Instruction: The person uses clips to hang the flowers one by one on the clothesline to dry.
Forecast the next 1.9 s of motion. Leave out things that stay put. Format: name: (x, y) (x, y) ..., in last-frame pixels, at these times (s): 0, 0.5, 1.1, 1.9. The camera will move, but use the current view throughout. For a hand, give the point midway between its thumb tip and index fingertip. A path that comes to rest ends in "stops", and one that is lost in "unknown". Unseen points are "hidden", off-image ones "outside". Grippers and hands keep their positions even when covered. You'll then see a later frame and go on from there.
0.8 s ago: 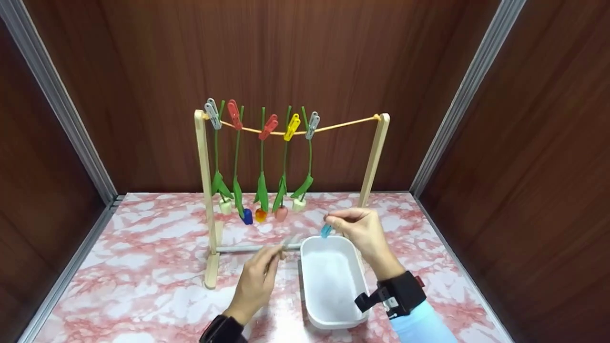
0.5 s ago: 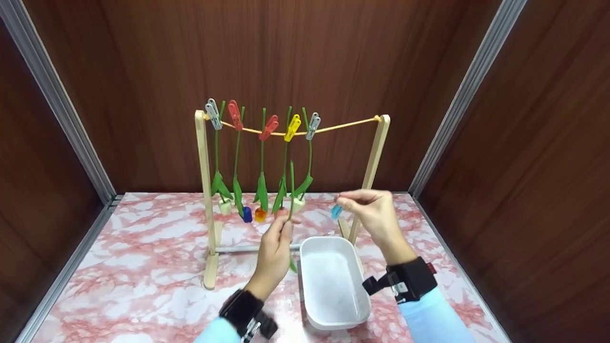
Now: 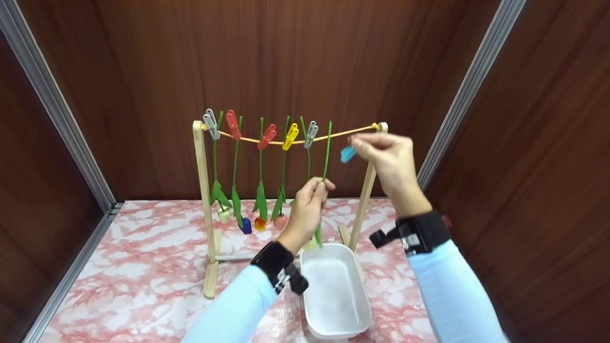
light blue clothespin: (348, 153) (344, 124) (333, 133) (333, 136)
pale artificial tulip with green stem: (324, 183) (329, 163) (335, 167) (334, 167)
left hand: (334, 183) (340, 160) stops
right hand: (357, 137) (353, 105) (337, 114) (333, 120)

